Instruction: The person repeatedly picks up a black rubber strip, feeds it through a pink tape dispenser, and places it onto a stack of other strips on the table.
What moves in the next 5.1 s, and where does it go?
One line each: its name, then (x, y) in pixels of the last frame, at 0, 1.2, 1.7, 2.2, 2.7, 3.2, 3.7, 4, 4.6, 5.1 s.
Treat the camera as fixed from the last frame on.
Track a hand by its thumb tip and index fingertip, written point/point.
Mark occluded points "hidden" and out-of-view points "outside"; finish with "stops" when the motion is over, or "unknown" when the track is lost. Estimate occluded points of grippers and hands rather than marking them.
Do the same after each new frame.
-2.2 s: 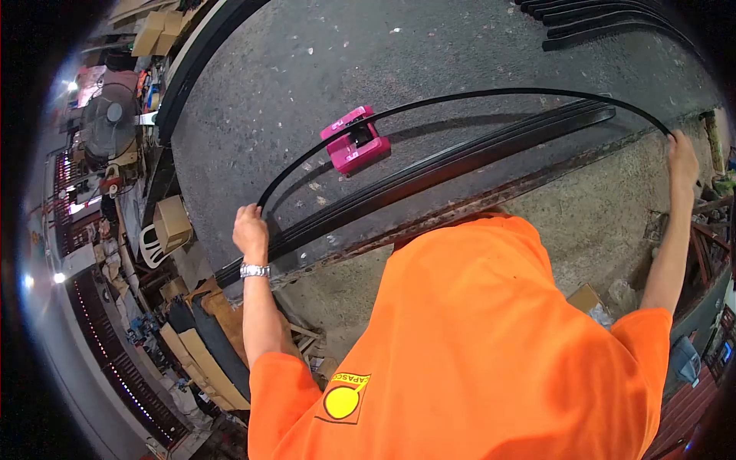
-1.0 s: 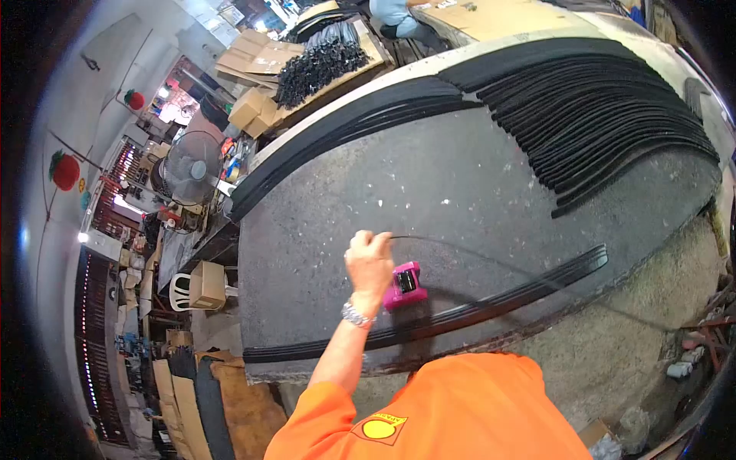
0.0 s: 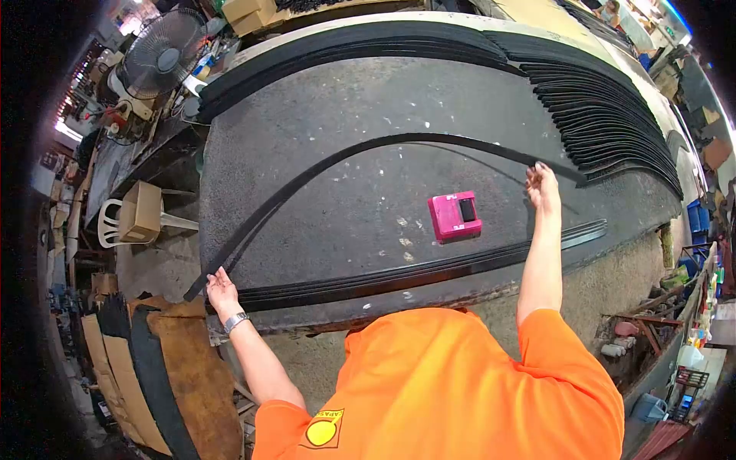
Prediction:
long black rubber strip: (368, 144) (387, 149) stops
left hand: (208, 273)/(208, 272) (282, 255)/(250, 248) (279, 254)/(248, 249) (279, 254)/(248, 247) (283, 254)/(249, 249) (534, 335)/(503, 329) (665, 301)/(655, 345) (629, 317)/(532, 376) (573, 213)/(481, 327) (380, 266)/(372, 267)
right hand: (537, 163)/(536, 160) (511, 215)/(520, 199) stops

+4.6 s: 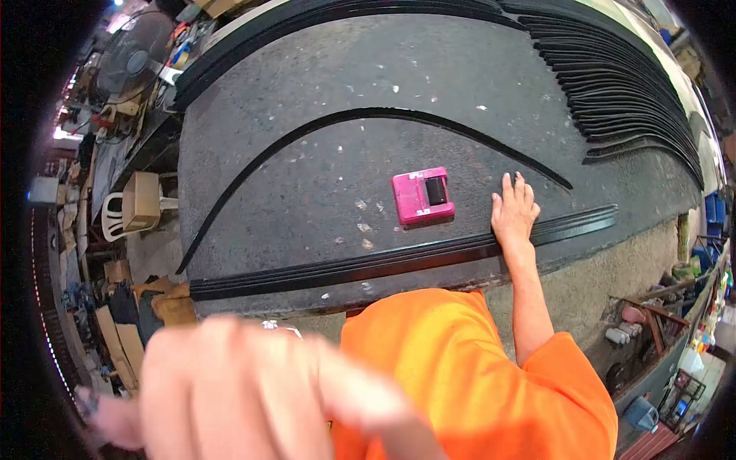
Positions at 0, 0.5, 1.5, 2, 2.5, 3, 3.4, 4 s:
long black rubber strip: (351, 114) (351, 114) (351, 114) (362, 126) (370, 135) (377, 162) (339, 171) (336, 170)
left hand: (126, 450)/(188, 449) (320, 263)/(315, 263) (221, 229)/(206, 216) (207, 226)/(204, 212) (169, 208)/(166, 197) (137, 222)/(127, 212) (140, 226)/(132, 220) (140, 225)/(133, 219)
right hand: (496, 198)/(508, 176) (500, 195)/(507, 175) (486, 211)/(495, 203) (527, 161)/(525, 139) (535, 128)/(535, 115) (589, 141)/(591, 122) (604, 155)/(607, 132) (598, 152)/(601, 132)

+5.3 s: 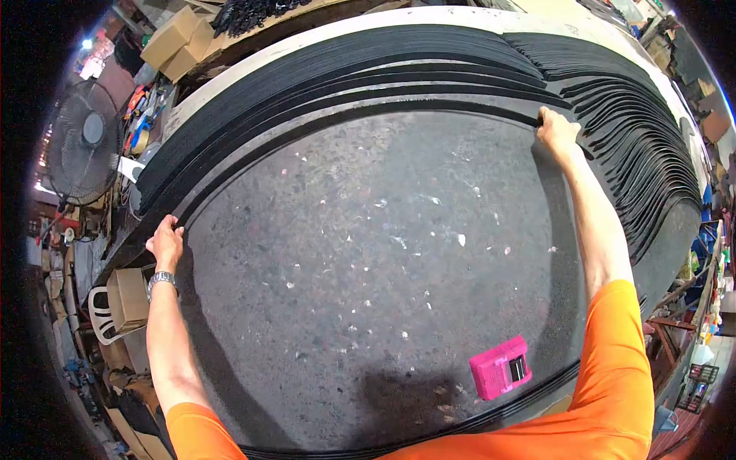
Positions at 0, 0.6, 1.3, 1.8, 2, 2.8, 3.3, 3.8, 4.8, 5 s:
long black rubber strip: (357, 109) (350, 101) (376, 96) (367, 100) (379, 96) (367, 98) (345, 103) (349, 84) stops
left hand: (178, 230)/(173, 222) (177, 212)/(172, 203) (227, 208)/(205, 197) (214, 187)/(208, 169) (210, 183)/(208, 169) (199, 191)/(200, 180) (184, 202)/(181, 195) (178, 231)/(170, 233) (339, 418)/(298, 395) (342, 424)/(303, 402)
right hand: (546, 127)/(542, 121) (531, 108)/(526, 97) (521, 124)/(532, 120) (526, 122)/(536, 114) (527, 123)/(539, 117) (534, 112)/(545, 110) (535, 113)/(547, 109) (539, 111)/(551, 106) (551, 283)/(564, 264) (549, 332)/(563, 313)

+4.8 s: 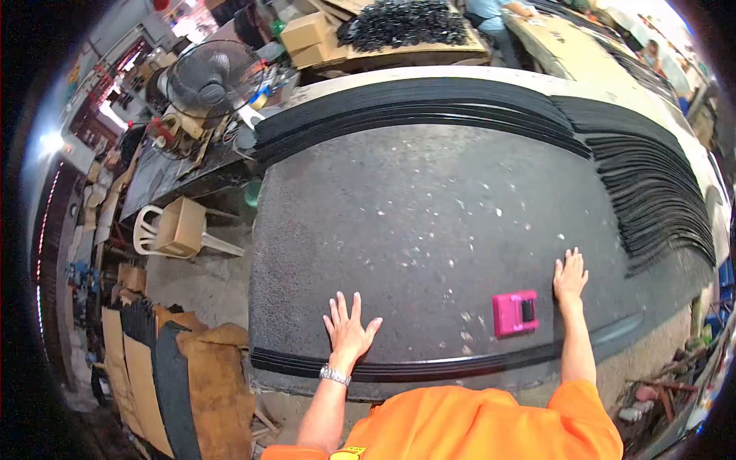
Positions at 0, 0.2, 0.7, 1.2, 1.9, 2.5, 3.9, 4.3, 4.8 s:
left hand: (380, 322)/(354, 295) (381, 329)/(356, 302) (438, 354)/(431, 331) (490, 375)/(487, 354) (496, 351)/(478, 323) (469, 367)/(462, 352) (383, 376)/(369, 371) (467, 371)/(465, 361) (504, 373)/(497, 355)
right hand: (559, 264)/(570, 253) (555, 304)/(568, 291) (551, 312)/(565, 299) (627, 317)/(637, 309) (634, 310)/(641, 304) (558, 330)/(564, 313) (557, 329)/(568, 312) stops

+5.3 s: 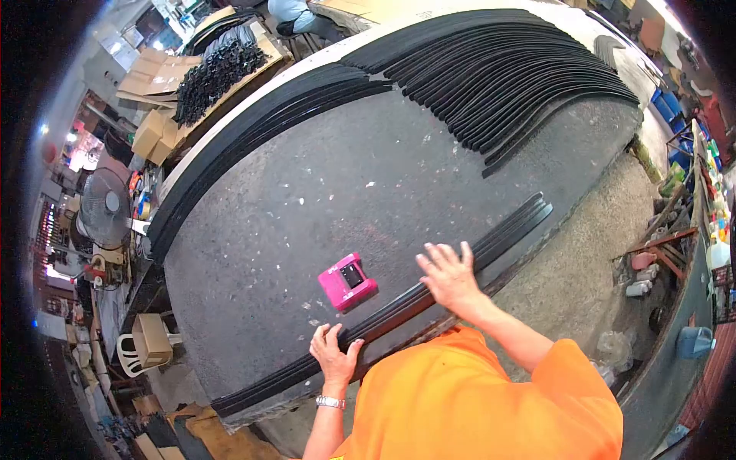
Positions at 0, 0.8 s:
long black rubber strip: (391, 322) (411, 327)
left hand: (362, 344)/(338, 328) (328, 371)/(319, 367)
right hand: (426, 281)/(423, 258) (502, 264)/(500, 254)

